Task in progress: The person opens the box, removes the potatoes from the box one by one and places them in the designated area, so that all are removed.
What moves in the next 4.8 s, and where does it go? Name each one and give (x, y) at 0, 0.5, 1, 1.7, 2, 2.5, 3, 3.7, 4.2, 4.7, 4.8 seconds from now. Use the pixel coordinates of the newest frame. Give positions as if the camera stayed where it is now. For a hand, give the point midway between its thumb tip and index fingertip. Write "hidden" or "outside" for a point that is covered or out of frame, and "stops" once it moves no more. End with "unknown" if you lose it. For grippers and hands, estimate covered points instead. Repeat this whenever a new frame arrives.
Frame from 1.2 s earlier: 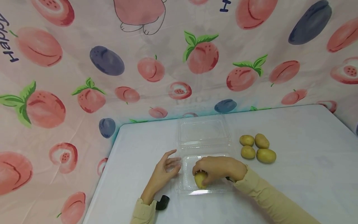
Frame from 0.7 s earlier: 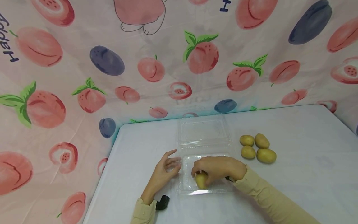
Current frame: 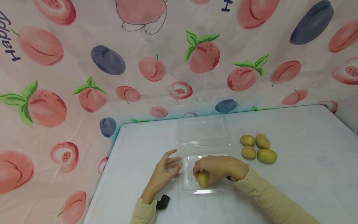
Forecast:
small yellow potato: (204, 179) (208, 173) (214, 166) (224, 160) (230, 156) (239, 152) (245, 150) (255, 147) (261, 145) (268, 143) (270, 142)
right hand: (204, 182) (206, 176) (213, 170) (223, 163) (227, 160) (236, 155) (242, 153) (253, 147) (258, 146) (265, 144) (267, 144)

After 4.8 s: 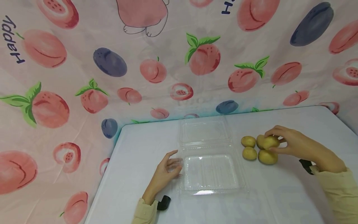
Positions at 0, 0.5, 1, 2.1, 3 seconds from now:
small yellow potato: (271, 143) (277, 144) (280, 145) stops
right hand: (268, 145) (275, 146) (278, 147) stops

